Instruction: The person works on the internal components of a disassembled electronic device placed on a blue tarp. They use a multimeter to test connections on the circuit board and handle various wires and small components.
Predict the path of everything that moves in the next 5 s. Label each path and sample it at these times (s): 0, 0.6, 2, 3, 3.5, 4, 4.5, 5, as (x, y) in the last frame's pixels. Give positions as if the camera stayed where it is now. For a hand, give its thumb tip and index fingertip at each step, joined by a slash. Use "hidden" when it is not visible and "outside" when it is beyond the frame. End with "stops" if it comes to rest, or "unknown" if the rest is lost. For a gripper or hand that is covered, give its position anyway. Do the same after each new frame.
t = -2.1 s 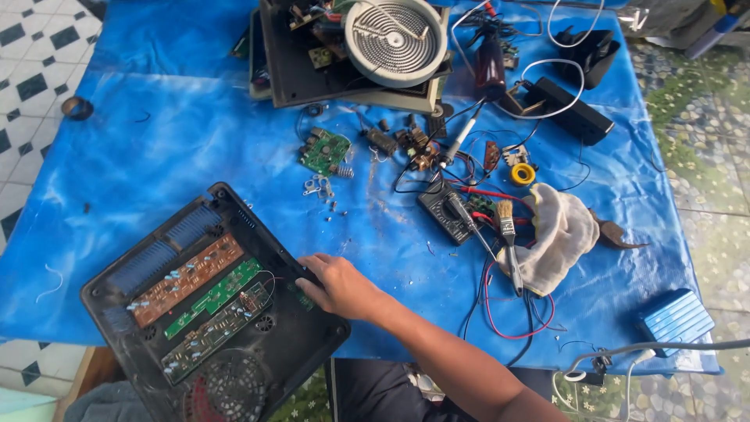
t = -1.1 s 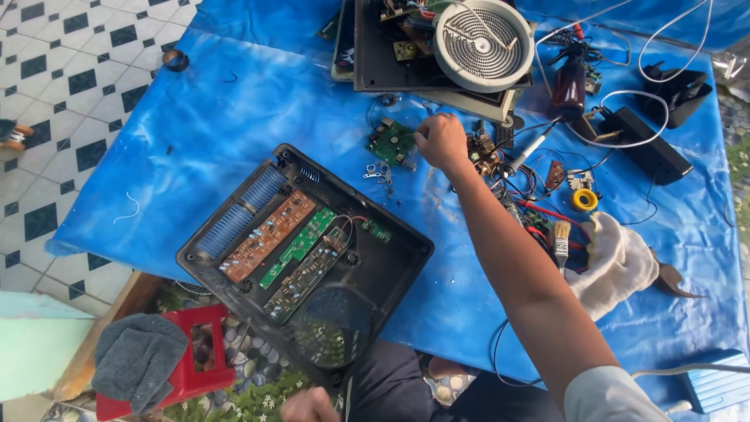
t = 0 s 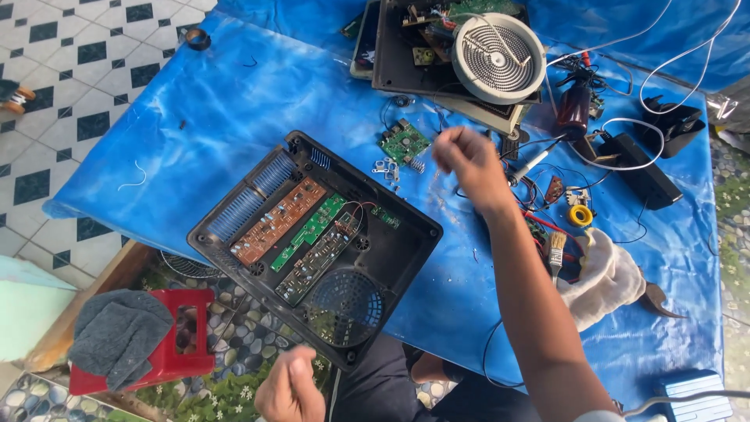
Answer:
black plastic device casing: (314, 249) (314, 249) (324, 273) (377, 243) stops
short thin white wire: (438, 131) hidden (388, 357) (402, 363) (427, 369) (438, 373) stops
long green circuit board: (307, 232) (307, 232) (308, 246) (365, 214) stops
left hand: (294, 358)/(315, 357) (372, 333)/(382, 322) (372, 354)/(387, 363) (392, 352)/(398, 366) (418, 361)/(415, 371) (428, 368)/(423, 379) (440, 377)/(424, 383) (442, 372)/(429, 388)
right hand: (440, 142)/(437, 149) (379, 363)/(375, 358) (377, 351)/(380, 333) (407, 377)/(394, 360) (428, 380)/(424, 373) (446, 361)/(447, 365) (442, 373)/(442, 373) (439, 365)/(442, 364)

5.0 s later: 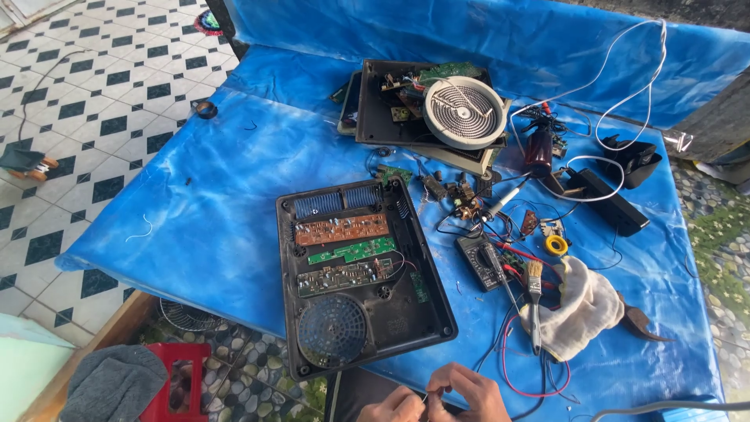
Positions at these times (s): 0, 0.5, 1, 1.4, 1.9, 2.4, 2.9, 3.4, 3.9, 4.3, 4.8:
right hand: (422, 392)/(426, 391) (429, 390)/(431, 392) (433, 385)/(437, 387) (496, 351)/(501, 352) (438, 408)/(432, 400) (436, 413)/(430, 406) (436, 413)/(431, 410) (440, 414)/(429, 397) (443, 410)/(435, 390) (451, 395)/(447, 390) (443, 404)/(438, 401)

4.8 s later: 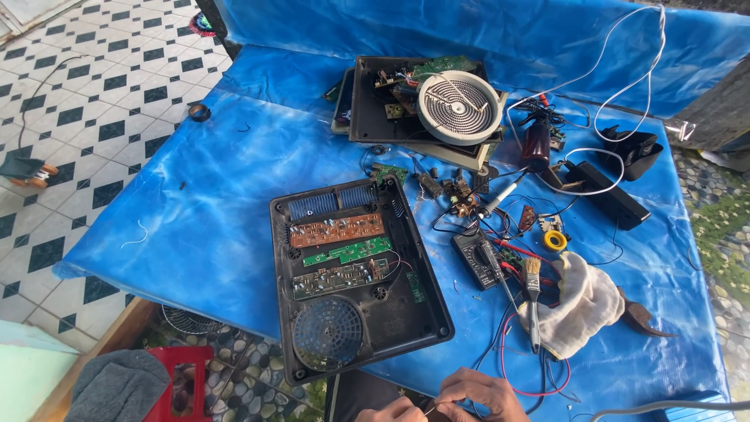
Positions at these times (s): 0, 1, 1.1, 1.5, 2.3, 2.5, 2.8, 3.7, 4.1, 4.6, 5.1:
short thin white wire: (428, 411) (396, 408) (395, 409) (350, 385) (406, 374) (411, 376) (409, 370) (411, 395) (409, 399) (404, 406) (437, 369)
right hand: (438, 407)/(433, 404) (403, 417)/(402, 416) (402, 415)/(404, 416) (407, 401)/(411, 407) (416, 392)/(414, 372) (421, 382)/(417, 369) (415, 376)/(412, 371) (425, 398)/(422, 396) (416, 406)/(413, 405) (411, 409)/(410, 410) (420, 374)/(420, 372)

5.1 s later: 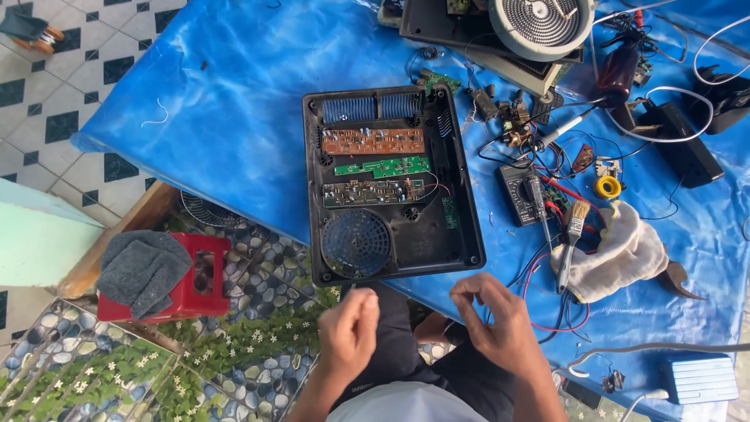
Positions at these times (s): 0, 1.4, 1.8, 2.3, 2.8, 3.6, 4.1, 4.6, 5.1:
short thin white wire: (475, 298) (430, 153) (430, 149) (428, 152) (428, 155) (429, 159) (429, 159) (427, 154) (419, 175)
left hand: (369, 303)/(377, 306) (389, 200)/(374, 183) (392, 200)/(377, 178) (397, 193)/(375, 176) (399, 190)/(375, 176) (400, 189)/(375, 176) (400, 189)/(375, 175) (392, 191)/(377, 173) (413, 187)/(421, 183)
right hand: (456, 300)/(456, 298) (434, 153)/(435, 148) (435, 150)/(437, 145) (433, 151)/(435, 147) (432, 153)/(435, 150) (432, 156)/(437, 154) (430, 159)/(435, 154) (430, 156)/(429, 150) (424, 176)/(423, 172)

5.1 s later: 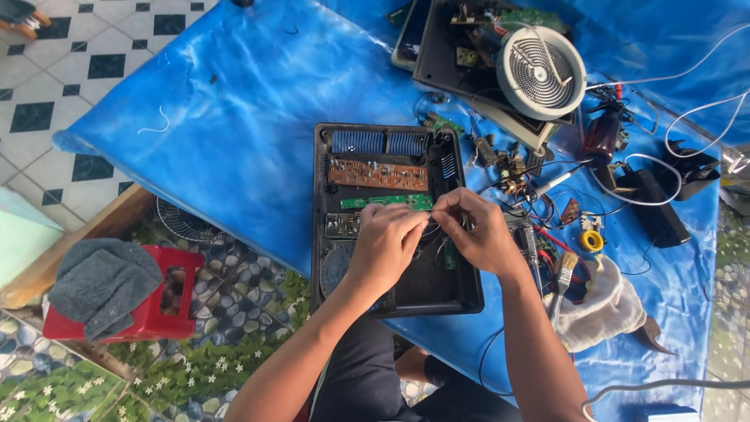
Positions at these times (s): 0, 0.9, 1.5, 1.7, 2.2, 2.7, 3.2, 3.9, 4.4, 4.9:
short thin white wire: (430, 215) (430, 250) (432, 262) (456, 211) (432, 193) (429, 193) (428, 194) (429, 195) (437, 216) (439, 216)
left hand: (422, 225)/(430, 221) (424, 256)/(436, 253) (400, 261)/(403, 279) (370, 228)/(378, 225) (382, 210)/(377, 199) (382, 208)/(384, 222) (381, 205)/(384, 205) (377, 203)/(380, 209) stops
right hand: (436, 216)/(435, 212) (431, 250)/(430, 249) (434, 262)/(438, 265) (460, 217)/(461, 217) (438, 192)/(439, 188) stops

